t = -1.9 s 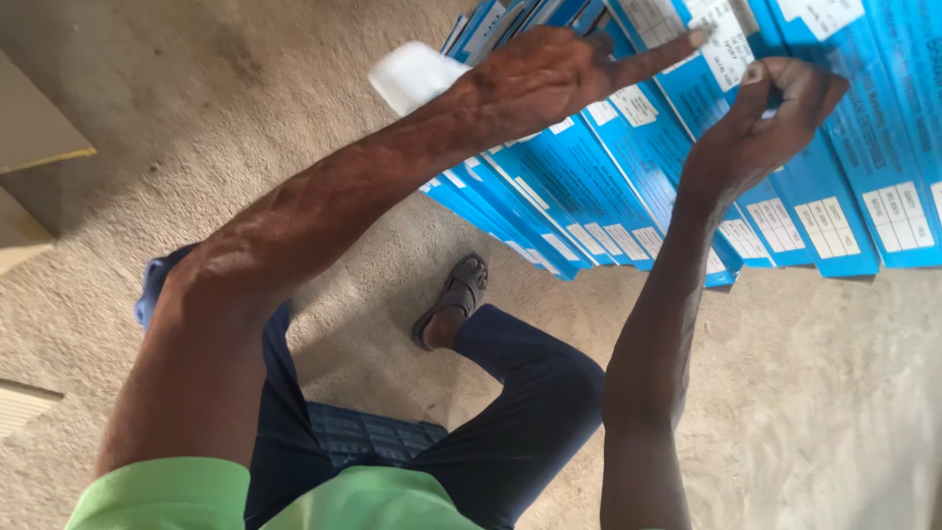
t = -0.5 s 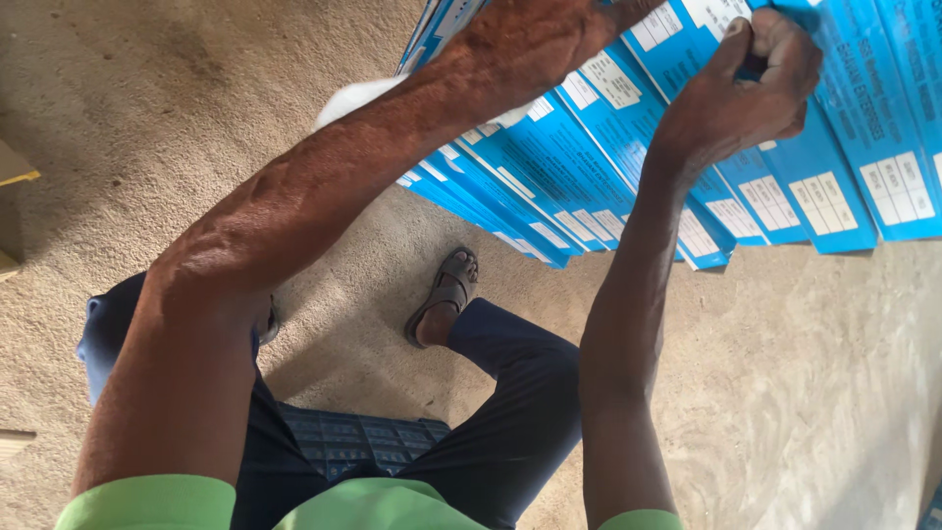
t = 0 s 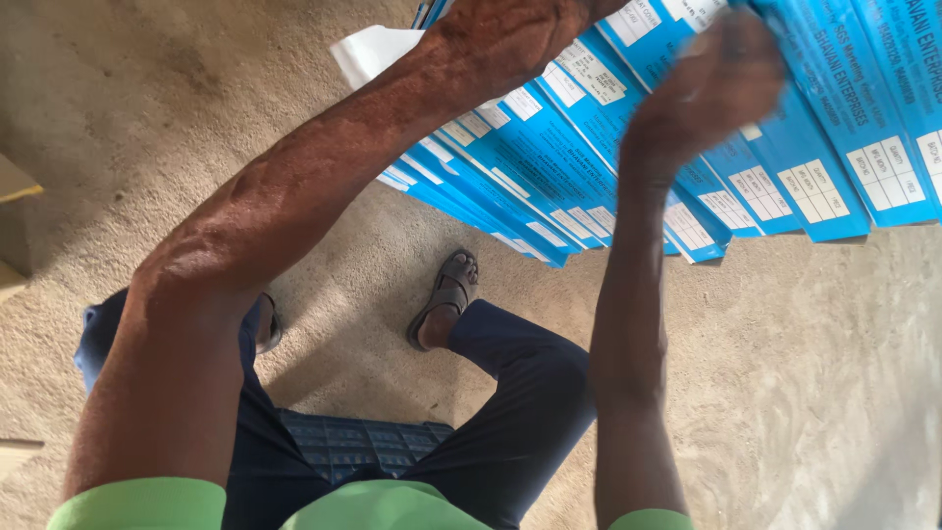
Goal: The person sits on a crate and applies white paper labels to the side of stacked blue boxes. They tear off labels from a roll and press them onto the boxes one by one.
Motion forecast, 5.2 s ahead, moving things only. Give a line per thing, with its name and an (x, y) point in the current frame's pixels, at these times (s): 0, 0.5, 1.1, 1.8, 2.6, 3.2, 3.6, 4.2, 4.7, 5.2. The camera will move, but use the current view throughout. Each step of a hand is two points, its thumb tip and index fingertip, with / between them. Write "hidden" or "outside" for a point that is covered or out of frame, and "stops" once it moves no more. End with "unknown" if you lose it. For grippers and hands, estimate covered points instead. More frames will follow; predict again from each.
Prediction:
white label roll strip: (377, 56) (423, 118) (488, 206) (458, 233) (452, 216) (450, 216) (441, 226) (445, 127) (409, 164) (309, 92)
white printed label: hidden hidden hidden hidden (456, 216) (449, 223) (442, 218) (626, 64) (613, 16) (605, 12)
right hand: (697, 43)/(724, 7) (607, 94)/(705, 31) (506, 213)/(548, 156) (506, 195)/(506, 168) (489, 216)/(504, 191) (488, 217)/(489, 212) (478, 222)/(480, 226) (659, 96)/(658, 112) (654, 41)/(652, 57) (650, 37)/(656, 50)

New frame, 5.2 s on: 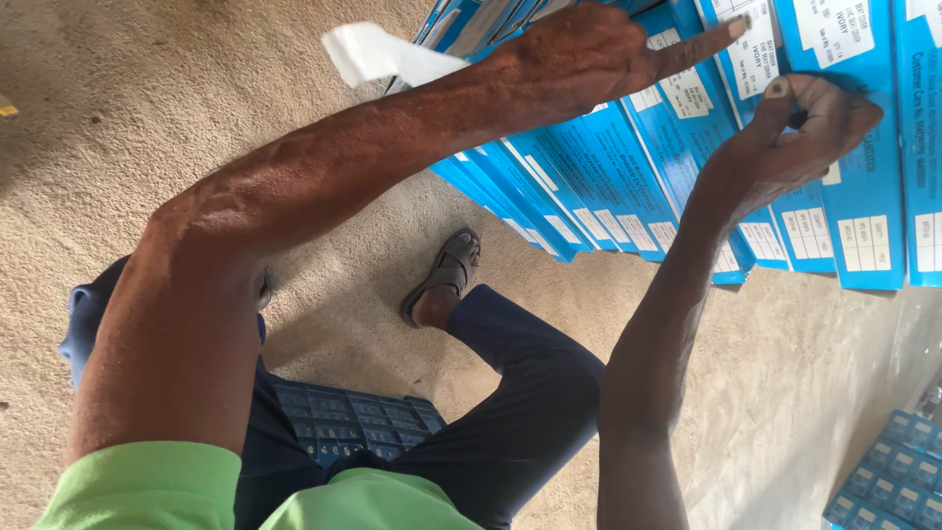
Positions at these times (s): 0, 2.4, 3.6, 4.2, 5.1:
white label roll strip: (397, 59) (543, 140) (531, 250) (531, 237) (490, 214)
white printed label: hidden hidden (542, 231) (535, 233) (673, 179)
left hand: (612, 28)/(727, 22) (641, 109)/(675, 62) (573, 215)/(567, 187) (561, 203)/(553, 182) (524, 184)/(527, 167)
right hand: (784, 89)/(783, 102) (692, 157)/(758, 149) (569, 238)/(603, 224) (577, 232)/(582, 233) (711, 217)/(699, 215)

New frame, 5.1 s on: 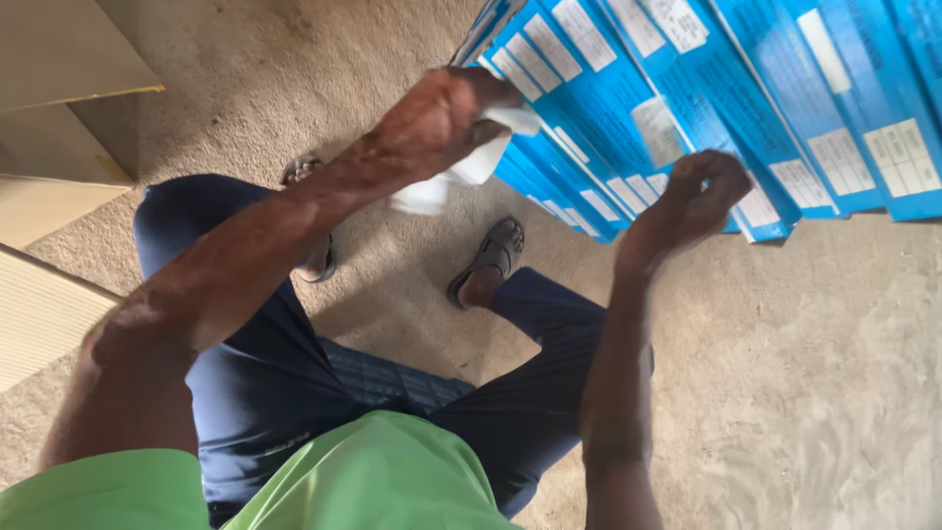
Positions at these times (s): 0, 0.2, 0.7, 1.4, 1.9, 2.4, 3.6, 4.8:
white label roll strip: (483, 150) (419, 195) (425, 177) (442, 114) (400, 153) (439, 132) (492, 106) (534, 194)
white printed label: (658, 130) (661, 118) (640, 81) (676, 29) (673, 27) hidden hidden hidden
left hand: (509, 119)/(515, 109) (518, 145)/(528, 129) (525, 113)/(542, 102) (565, 64)/(579, 52) (589, 72)/(604, 56) (665, 83)/(682, 65) (601, 104)/(618, 80) (560, 134)/(570, 119)
right hand: (696, 162)/(688, 165) (692, 145)/(685, 163) (668, 103)/(660, 115) (694, 41)/(682, 56) (698, 37)/(685, 62) (676, 32)/(694, 46) (632, 96)/(700, 77) (551, 164)/(564, 131)

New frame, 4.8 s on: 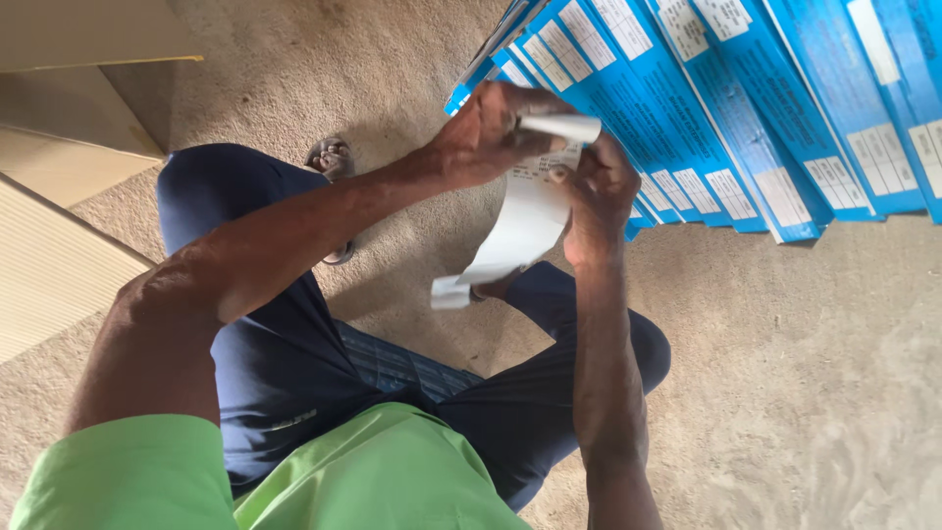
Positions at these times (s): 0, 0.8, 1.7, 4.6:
white label roll strip: (533, 199) (528, 186) (398, 226) hidden
white printed label: (539, 168) (531, 162) (630, 65) hidden
left hand: (562, 138)/(574, 122) (543, 112)/(547, 98) (536, 82)/(551, 71) unknown
right hand: (551, 169)/(567, 135) (565, 164)/(570, 158) (648, 86)/(644, 89) (603, 147)/(630, 128)

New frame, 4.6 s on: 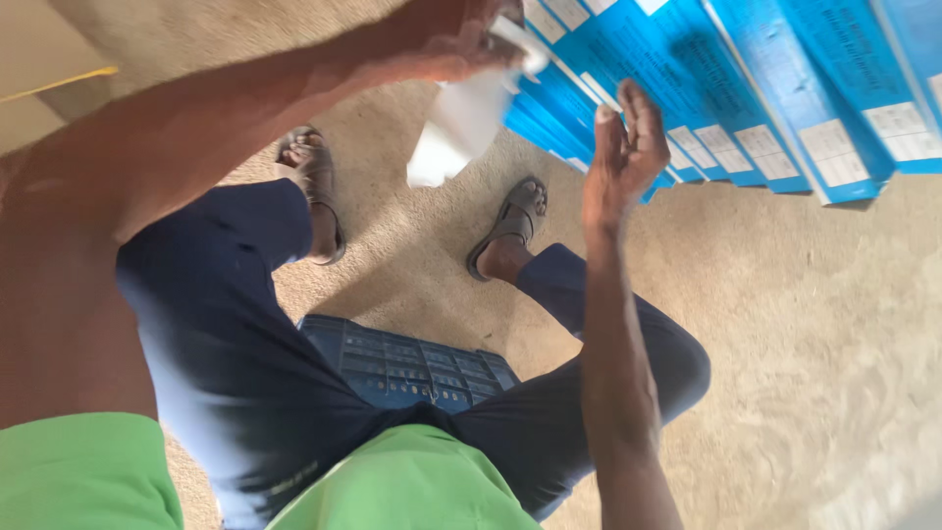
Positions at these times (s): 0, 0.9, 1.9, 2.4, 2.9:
white label roll strip: hidden (516, 191) (513, 227) (502, 207) (430, 166)
white printed label: hidden (509, 188) (507, 201) (499, 202) (598, 161)
right hand: (600, 114)/(631, 85) (550, 180)/(579, 144) (539, 181)/(549, 163) (529, 190)/(538, 190) (629, 176)/(627, 182)

